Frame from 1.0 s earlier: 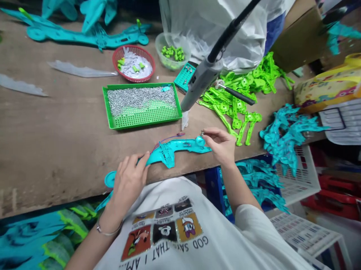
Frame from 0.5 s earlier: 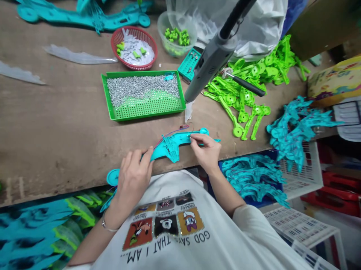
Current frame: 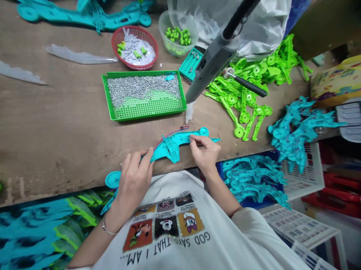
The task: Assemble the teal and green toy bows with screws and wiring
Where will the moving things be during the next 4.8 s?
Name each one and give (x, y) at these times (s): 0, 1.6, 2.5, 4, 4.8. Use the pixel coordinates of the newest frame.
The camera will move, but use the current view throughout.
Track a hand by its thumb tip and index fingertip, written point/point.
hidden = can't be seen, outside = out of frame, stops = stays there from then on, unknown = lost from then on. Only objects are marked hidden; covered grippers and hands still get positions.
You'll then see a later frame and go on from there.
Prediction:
teal toy bow half shell: (170, 146) (163, 143) (164, 146) (148, 146) (149, 147)
thin red and blue LED wire harness: (170, 133) (170, 133) (170, 133) (147, 139) (149, 142)
left hand: (152, 161)/(154, 149) (144, 156)/(146, 145) (146, 160)/(149, 148) (176, 128)/(180, 130) (183, 137)/(181, 133)
right hand: (192, 138)/(188, 137) (204, 80)/(203, 82) (185, 135)/(187, 137) (200, 121)/(191, 118) (187, 135)/(187, 135)

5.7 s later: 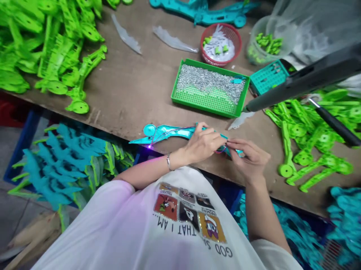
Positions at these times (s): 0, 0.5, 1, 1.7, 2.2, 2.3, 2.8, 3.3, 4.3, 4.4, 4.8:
teal toy bow half shell: (190, 133) (191, 132) (193, 134) (204, 128) stops
thin red and blue LED wire harness: (187, 130) (188, 129) (189, 129) (187, 129) (177, 117) (184, 111) (206, 107) (235, 151) (204, 153) (206, 147) (207, 135)
left hand: (223, 141)/(222, 142) (223, 141)/(220, 144) (220, 146)/(219, 149) (149, 146)/(145, 134) (174, 118)/(177, 115) (178, 111)/(180, 108) (168, 103)/(170, 102) (140, 100)/(140, 93) (199, 151)/(200, 148) (206, 144)/(204, 141) (209, 131)/(201, 130)
right hand: (228, 147)/(226, 146) (229, 148)/(230, 146) (230, 152)/(229, 150) (154, 135)/(151, 134) (180, 114)/(180, 110) (191, 108)/(191, 105) (262, 118)/(266, 103) outside (210, 160)/(211, 141) (196, 155)/(196, 135) (213, 143)/(211, 132)

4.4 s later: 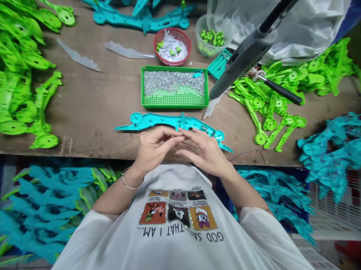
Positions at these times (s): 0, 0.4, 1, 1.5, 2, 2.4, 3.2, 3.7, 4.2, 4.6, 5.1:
teal toy bow half shell: (182, 122) (182, 122) (181, 127) (179, 128) (177, 129) (178, 128) (177, 131) (176, 134) (177, 136) (177, 137) (174, 137)
thin red and blue LED wire harness: (184, 141) (184, 130) (188, 125) (188, 130) (185, 131) (187, 131) (187, 134) (182, 135) (180, 137) (179, 136) (174, 138)
left hand: (183, 138)/(181, 136) (184, 126)/(178, 127) (171, 127)/(174, 120) (169, 131)/(172, 122) (165, 137)/(165, 129) (177, 131)/(173, 136) (176, 131)/(174, 133) (174, 138)/(173, 146) (174, 141)/(172, 142) (172, 137)/(171, 141) (160, 138)/(165, 137)
right hand: (178, 151)/(173, 133) (190, 135)/(186, 127) (205, 125)/(201, 129) (198, 126)/(194, 129) (193, 129)/(190, 131) (194, 129)/(192, 132) (195, 131)/(192, 134) (187, 133)/(185, 136) (184, 134)/(182, 136) (186, 135)/(180, 137) (184, 140)/(177, 133)

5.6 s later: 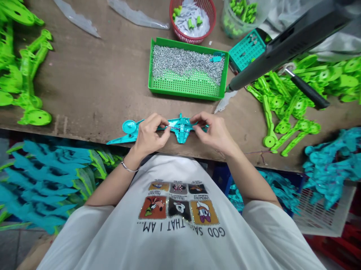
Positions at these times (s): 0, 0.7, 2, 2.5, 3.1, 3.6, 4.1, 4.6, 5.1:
teal toy bow half shell: (181, 128) (182, 129) (187, 125) (192, 125) stops
thin red and blue LED wire harness: (180, 129) (179, 132) (183, 128) (187, 130) (181, 125) (140, 112) (165, 113) (170, 116) (173, 116)
green bow arm with round hub: (30, 74) (30, 74) (30, 74) (30, 74) (30, 74) (30, 74) (27, 74) (97, 93) (133, 111)
left hand: (167, 126)/(167, 128) (168, 132)/(169, 132) (124, 118)/(121, 113) (119, 115)/(120, 111) (102, 111)/(97, 110) (134, 117)/(134, 109) (39, 102)/(18, 108) (111, 101)/(109, 104) (153, 116)/(138, 115)
right hand: (196, 127)/(189, 123) (187, 128)/(186, 120) (202, 117)/(200, 114) (213, 140)/(211, 141) (209, 131)/(206, 134) (151, 125)/(136, 111) (170, 116)/(162, 109) (175, 118)/(170, 113) (176, 118)/(172, 112)

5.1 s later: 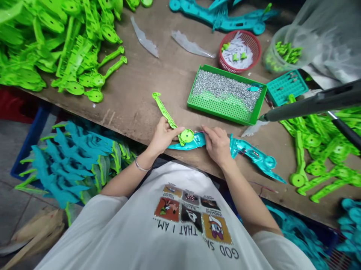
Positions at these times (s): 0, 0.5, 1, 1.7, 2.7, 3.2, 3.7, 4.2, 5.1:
thin red and blue LED wire harness: (201, 130) (201, 130) (200, 130) (190, 129) (192, 121) (181, 124) (174, 123) stops
left hand: (188, 127)/(172, 123) (186, 128)/(169, 123) (183, 129)/(169, 126) (187, 134)/(186, 133) (180, 132)/(181, 135) (178, 127)/(181, 131) (169, 128)/(165, 123) (168, 126)/(165, 120) (172, 124)/(167, 118)
right hand: (205, 133)/(201, 127) (206, 133)/(200, 127) (206, 133)/(201, 127) (196, 130)/(188, 124) (200, 120)/(195, 125) (179, 125)/(178, 124) (175, 123)/(177, 119) (176, 123)/(177, 122) (175, 124)/(177, 123)

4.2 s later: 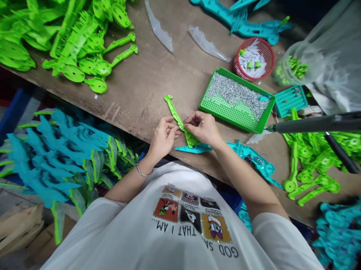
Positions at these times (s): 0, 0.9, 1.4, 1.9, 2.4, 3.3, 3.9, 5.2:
thin red and blue LED wire harness: (183, 126) (185, 126) (187, 126) (189, 126) (187, 129) (178, 130) (181, 123) (176, 116)
left hand: (177, 128)/(174, 120) (184, 126)/(177, 119) (188, 128)/(176, 120) (185, 132)/(177, 121) (183, 133)/(179, 123) (181, 136)/(179, 126) (179, 126)/(173, 118) (180, 125)/(175, 118)
right hand: (186, 125)/(187, 124) (186, 126)/(188, 126) (185, 129)/(188, 123) (190, 134)/(188, 123) (188, 135)/(186, 126) (181, 133)/(170, 132) (183, 119)/(179, 120) (177, 113)/(171, 111)

